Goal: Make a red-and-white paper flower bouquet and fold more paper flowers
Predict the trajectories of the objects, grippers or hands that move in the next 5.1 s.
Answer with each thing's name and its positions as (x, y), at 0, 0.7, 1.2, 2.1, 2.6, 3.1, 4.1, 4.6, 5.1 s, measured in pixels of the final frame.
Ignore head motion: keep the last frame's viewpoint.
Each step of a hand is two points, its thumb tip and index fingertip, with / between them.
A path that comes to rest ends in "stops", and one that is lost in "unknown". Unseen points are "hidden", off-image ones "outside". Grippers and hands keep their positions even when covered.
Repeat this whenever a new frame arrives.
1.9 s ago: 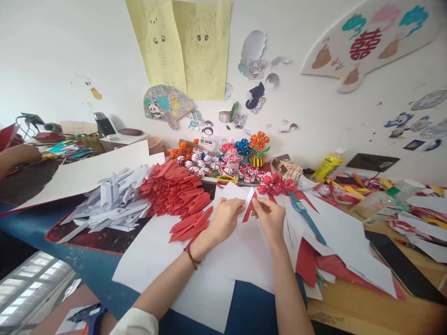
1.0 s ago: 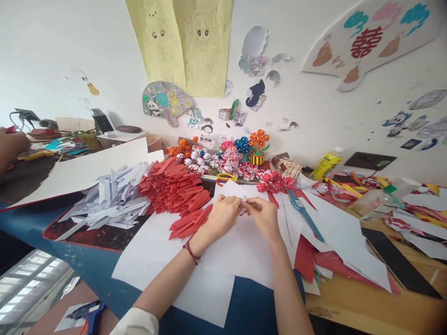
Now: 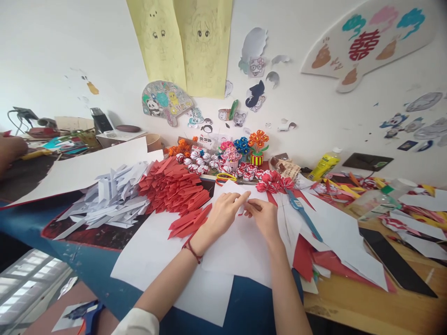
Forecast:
folded red paper strip: hidden hidden hidden (227, 198) (237, 202) (237, 203) (239, 200) (239, 206) hidden
left hand: (241, 204)/(249, 193) (236, 204)/(243, 191) (203, 211)/(203, 213) (231, 200)/(229, 199) (242, 200)/(244, 200) (243, 201)/(244, 202) (240, 205)/(243, 201) (242, 204)/(245, 212) (244, 206)/(247, 209)

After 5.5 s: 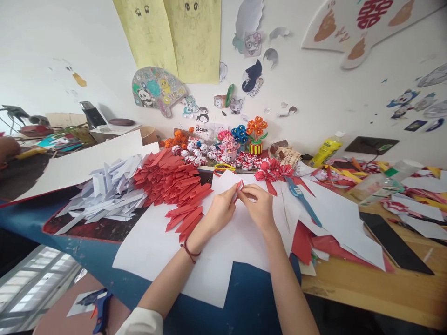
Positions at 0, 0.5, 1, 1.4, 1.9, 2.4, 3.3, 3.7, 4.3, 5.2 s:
left hand: (231, 202)/(240, 184) (238, 198)/(241, 181) (239, 195)/(241, 190) (240, 195)/(240, 195) (242, 198)/(242, 207) (238, 199)/(238, 203) (240, 203)/(245, 186) (133, 156)/(131, 154) (131, 154)/(127, 157) (239, 190)/(241, 188)
right hand: (240, 190)/(237, 194) (242, 191)/(237, 192) (239, 192)/(238, 196) (239, 192)/(243, 186) (243, 189)/(243, 196) (238, 191)/(237, 195) (237, 191)/(238, 197) (237, 192)/(240, 198) (236, 192)/(238, 196) (244, 187)/(245, 195)

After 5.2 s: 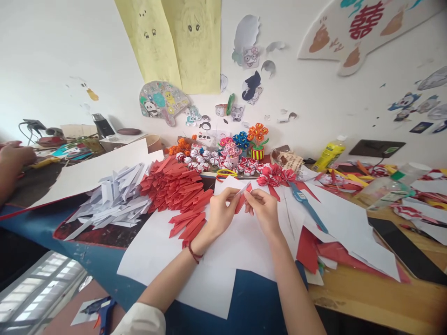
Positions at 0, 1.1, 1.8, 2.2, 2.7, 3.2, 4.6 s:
left hand: (240, 196)/(242, 194) (242, 197)/(242, 201) (239, 199)/(236, 204) (240, 200)/(240, 202) (242, 196)/(243, 207) (245, 197)/(242, 202) (245, 206)/(250, 197)

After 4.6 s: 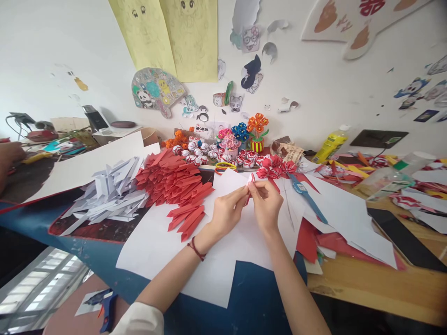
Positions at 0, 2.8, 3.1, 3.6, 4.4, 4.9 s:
red and white folded paper strip bundle: (251, 186) (245, 195) (245, 194) (242, 193) (247, 188) (250, 189)
left hand: (245, 198)/(250, 189) (239, 189)/(243, 180) (242, 189)/(242, 189) (235, 195)/(241, 201) (245, 197)/(240, 198) (245, 195)/(245, 192)
right hand: (252, 184)/(252, 187) (241, 190)/(242, 190) (241, 191)/(241, 189) (241, 190)/(240, 192) (249, 186)/(249, 190) (248, 185)/(247, 193)

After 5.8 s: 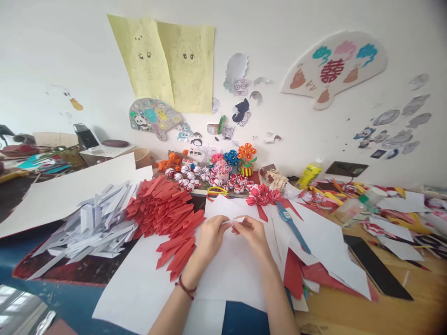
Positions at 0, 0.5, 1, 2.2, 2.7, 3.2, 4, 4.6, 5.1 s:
folded red paper strip: hidden hidden hidden hidden hidden (187, 209) (224, 245) (210, 239) (212, 245)
folded white paper strip: hidden hidden hidden hidden hidden hidden hidden (144, 205) (213, 237)
left hand: (228, 224)/(229, 223) (225, 229)/(229, 227) (228, 233)/(231, 224) (169, 218)/(169, 214) (170, 213)/(173, 214) (176, 221)/(177, 217) (117, 206)/(109, 205) (138, 225)/(136, 222) (200, 256)/(203, 251)
right hand: (235, 221)/(234, 222) (236, 230)/(232, 228) (235, 231)/(232, 225) (232, 252)/(225, 252) unknown

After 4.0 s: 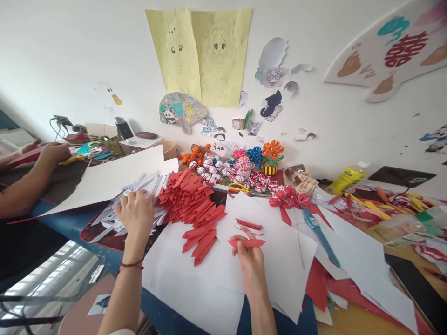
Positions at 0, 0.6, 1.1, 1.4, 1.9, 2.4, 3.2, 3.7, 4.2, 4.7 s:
folded red paper strip: (247, 243) (234, 236) (236, 242) (244, 236) (239, 236) (255, 235) (254, 236) (246, 238) (246, 239) (241, 239)
folded white paper strip: hidden (176, 196) (237, 234) (239, 236) (235, 241) (246, 242) (250, 239) (242, 242) (240, 248) (238, 244)
left hand: (152, 194)/(146, 191) (170, 213)/(169, 210) (224, 250)/(228, 246) (229, 252)/(234, 250) (232, 246)/(233, 247) (215, 223)/(214, 220) (237, 241)/(236, 249) (232, 248)/(240, 232) (235, 247)/(242, 246) (235, 245)/(242, 247)
right hand: (241, 239)/(243, 227) (231, 237)/(229, 226) (234, 242)/(229, 240) (236, 243)/(233, 244) (236, 246)/(239, 265) (246, 243)/(241, 248) (243, 245)/(239, 249) (238, 249)/(236, 258) stops

